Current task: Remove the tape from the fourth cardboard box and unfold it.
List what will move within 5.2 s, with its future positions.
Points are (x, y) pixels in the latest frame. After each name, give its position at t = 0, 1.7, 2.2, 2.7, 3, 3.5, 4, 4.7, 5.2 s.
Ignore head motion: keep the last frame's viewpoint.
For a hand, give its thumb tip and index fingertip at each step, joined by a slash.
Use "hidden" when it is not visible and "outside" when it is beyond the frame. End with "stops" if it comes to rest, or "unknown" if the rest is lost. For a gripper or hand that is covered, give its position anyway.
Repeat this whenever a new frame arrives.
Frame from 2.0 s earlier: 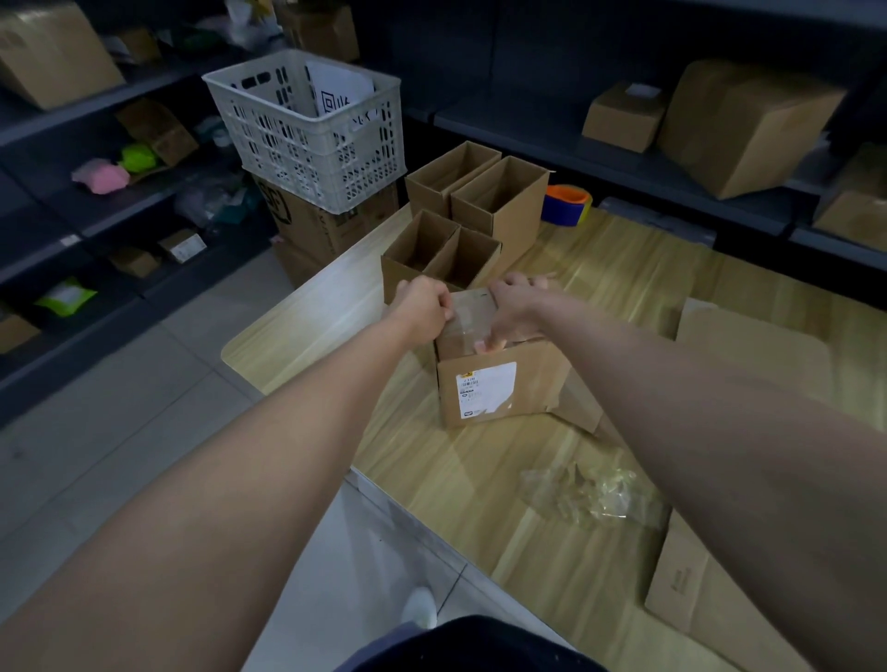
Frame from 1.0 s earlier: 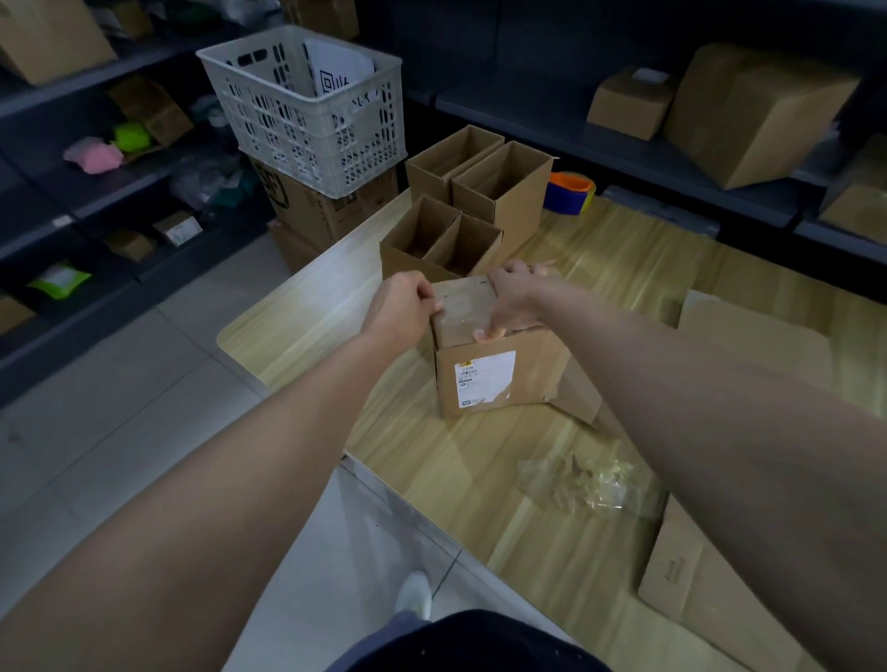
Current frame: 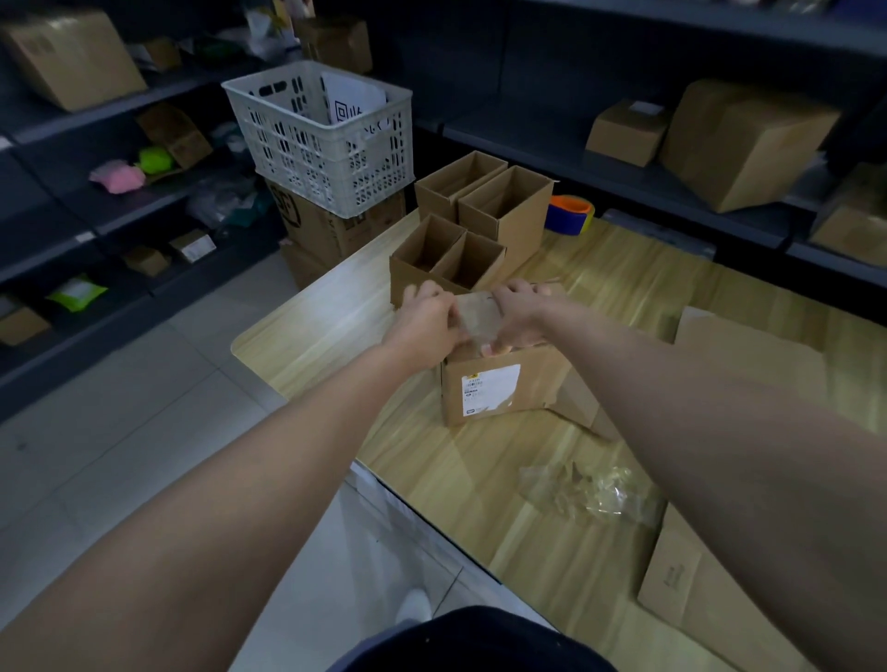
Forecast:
cardboard box with white shipping label: (502, 363) (493, 369) (484, 372) (479, 370) stops
left hand: (469, 325)/(458, 308) (459, 376)/(467, 323) (456, 340)/(455, 313) (429, 329)/(434, 319) (431, 324)/(433, 326) (420, 326)/(422, 326) (422, 325)/(418, 326) (423, 333)/(417, 341) (417, 338)/(421, 333)
right hand: (482, 352)/(494, 287) (534, 307)/(533, 313) (496, 374)/(487, 290) (497, 379)/(483, 288) (498, 379)/(484, 289) (498, 378)/(483, 288) (500, 378)/(483, 289) stops

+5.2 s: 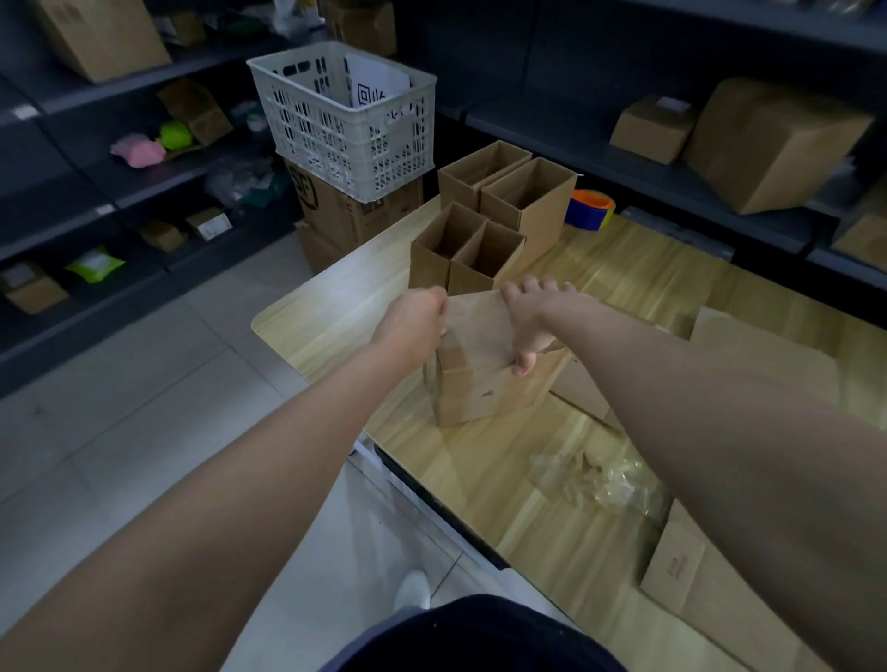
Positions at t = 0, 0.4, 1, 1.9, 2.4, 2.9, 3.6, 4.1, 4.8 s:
cardboard box with white shipping label: (492, 359) (493, 360) (494, 360) (493, 361) (477, 358) (503, 340) (556, 369) (598, 318) (781, 330)
strip of clear tape: hidden hidden hidden hidden (438, 266) (450, 299) (511, 319) (492, 278) (578, 360)
left hand: (439, 321)/(443, 317) (439, 316)/(440, 317) (436, 318)/(442, 325) (447, 317)/(454, 322) (428, 257)/(431, 254) (468, 268)/(455, 270) (513, 312)/(519, 313) (457, 273)/(469, 271) (567, 349)/(566, 348)
right hand: (518, 369)/(500, 282) (517, 369)/(505, 283) (516, 369)/(502, 283) (520, 367)/(502, 282) (455, 347)/(440, 242) (520, 327)/(527, 251) (531, 380)/(518, 285) (567, 340)/(565, 245) (712, 359)/(770, 254)

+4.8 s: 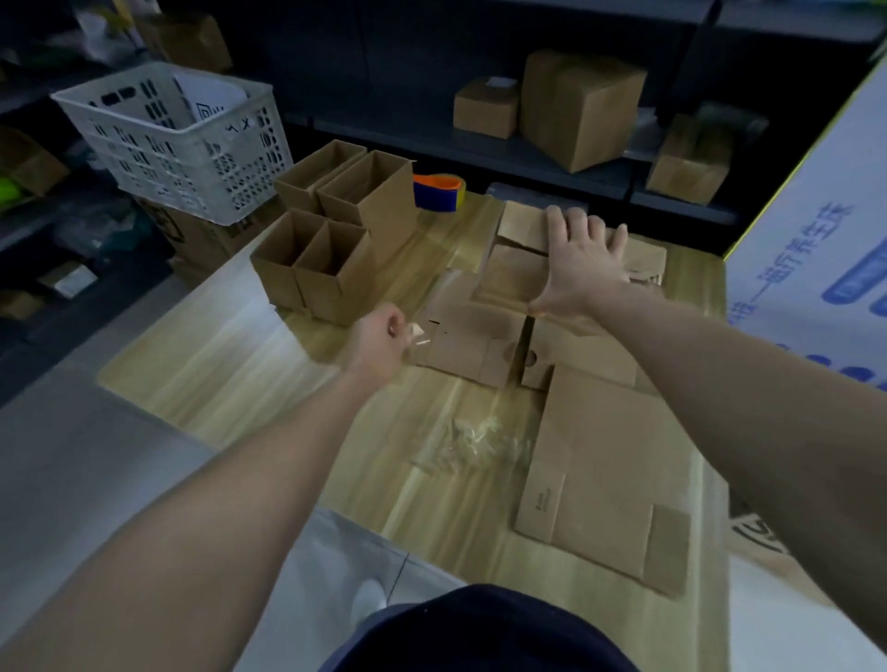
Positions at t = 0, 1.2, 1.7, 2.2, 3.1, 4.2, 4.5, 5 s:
cardboard box with white shipping label: (568, 270) (493, 329) (374, 364) (373, 356) (310, 338) (272, 315) (262, 318) (276, 357)
left hand: (406, 329)/(403, 328) (424, 281)/(422, 297) (311, 319)/(294, 322) (329, 300)/(300, 306) (246, 301)/(238, 324) (181, 294)/(205, 315) (143, 310)/(180, 324) (214, 315)/(196, 323)
right hand: (524, 309)/(545, 206) (479, 368)/(466, 266) (352, 370)/(350, 305) (385, 290)/(411, 305) (311, 265)/(340, 281) (296, 295)/(330, 241) (294, 292)/(315, 264) (300, 347)/(293, 341)

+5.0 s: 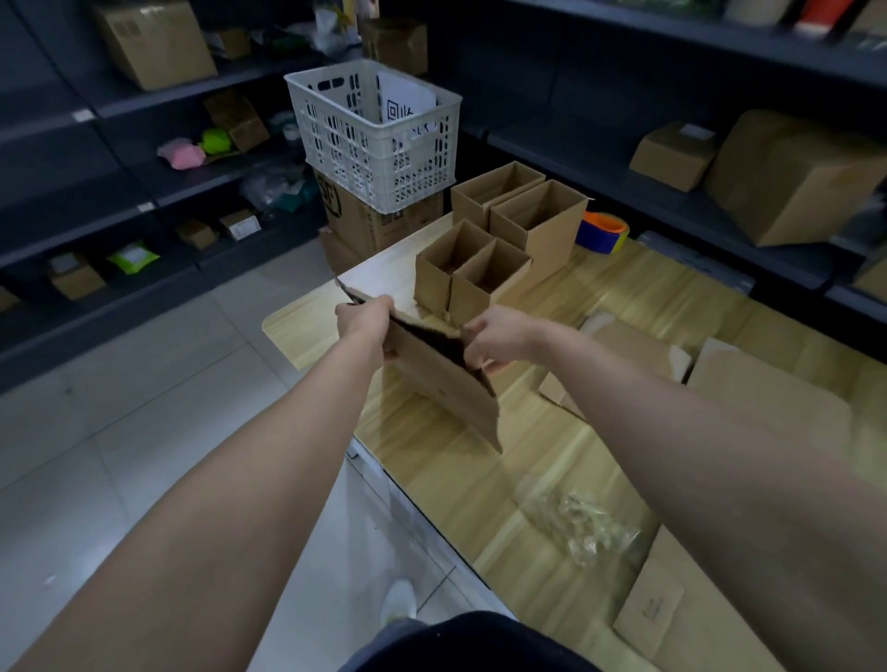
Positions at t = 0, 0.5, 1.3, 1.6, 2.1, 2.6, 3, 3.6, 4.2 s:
cardboard box with white shipping label: (432, 363) (431, 375) (417, 366) (423, 423) (398, 343) (393, 353) (403, 386) (405, 393) (373, 397)
left hand: (390, 308)/(369, 308) (373, 336)/(375, 320) (352, 293)/(352, 296) (373, 360)/(336, 323) (312, 263)/(326, 289) (335, 383)/(339, 364) (351, 423)/(351, 397) (379, 410)/(368, 389) (337, 372)/(317, 381)
right hand: (463, 363)/(454, 354) (468, 333)/(508, 324) (482, 270)/(487, 296) (473, 369)/(485, 369) (462, 297)/(467, 295) (454, 373)/(464, 358) (445, 387)/(464, 362) (443, 431)/(466, 380) (417, 390)/(437, 391)

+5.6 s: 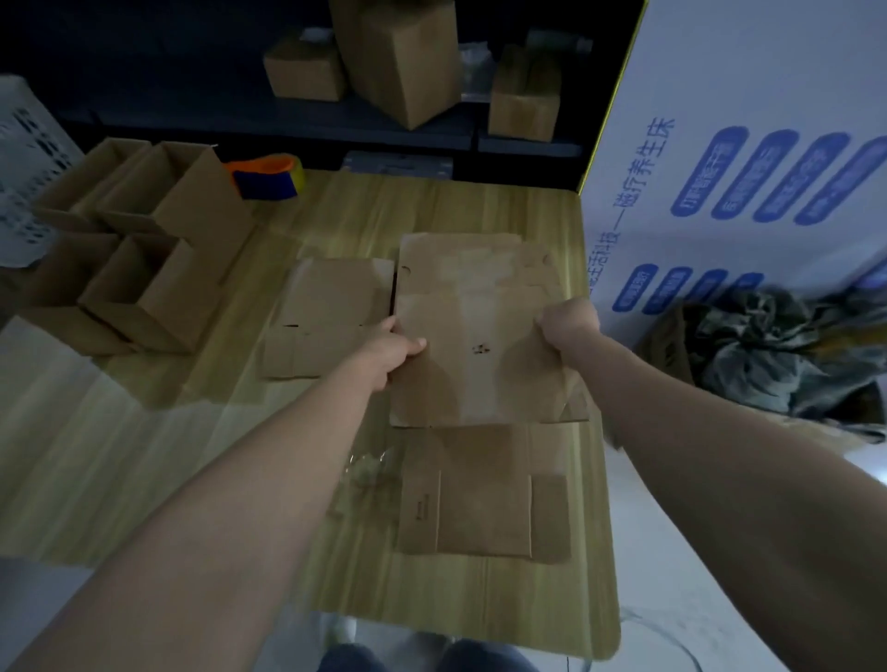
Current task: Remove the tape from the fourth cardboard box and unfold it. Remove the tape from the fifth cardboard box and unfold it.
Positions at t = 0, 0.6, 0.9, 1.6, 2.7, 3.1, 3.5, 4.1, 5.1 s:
cardboard box with white shipping label: (482, 333) (461, 299) (459, 302) (444, 280) stops
small plain cardboard box: (152, 294) (152, 294) (152, 294) (149, 286) (170, 276) (196, 293) (228, 332) (209, 405) (212, 419)
left hand: (427, 341)/(401, 322) (416, 316)/(396, 287) (415, 317)/(402, 300) (146, 238)/(154, 222) (37, 306)/(42, 288) (61, 323)/(33, 281) (90, 358)/(94, 337) (55, 419)/(65, 425) (80, 424)/(83, 427)
right hand: (548, 318)/(549, 320) (493, 322)/(516, 286) (495, 324)/(516, 295) (204, 248)/(212, 220) (90, 229)/(110, 225) (143, 241)/(160, 242) (178, 284)/(190, 291) (153, 368)/(173, 359) (144, 459)/(138, 377)

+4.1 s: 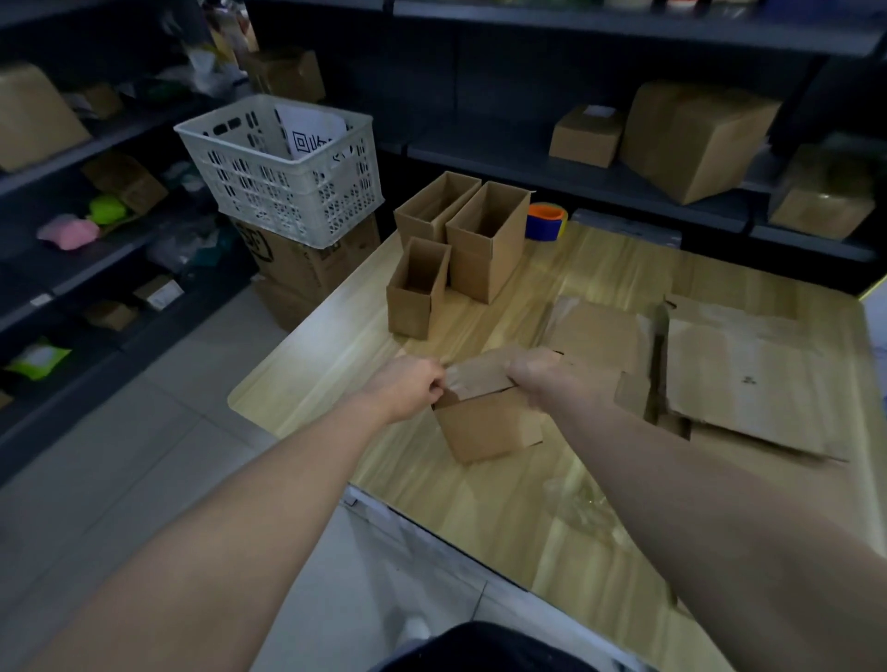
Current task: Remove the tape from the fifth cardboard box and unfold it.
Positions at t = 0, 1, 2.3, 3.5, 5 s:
small plain cardboard box: (488, 406) (484, 419) (493, 404) (467, 362) (575, 360)
left hand: (442, 385)/(441, 391) (450, 394)/(449, 397) (464, 383)/(453, 383) (435, 318)/(437, 306) (512, 340)/(509, 330)
right hand: (510, 366)/(509, 362) (481, 438)/(477, 368) (484, 423)/(494, 358) (461, 389)/(495, 291) (559, 395)/(585, 320)

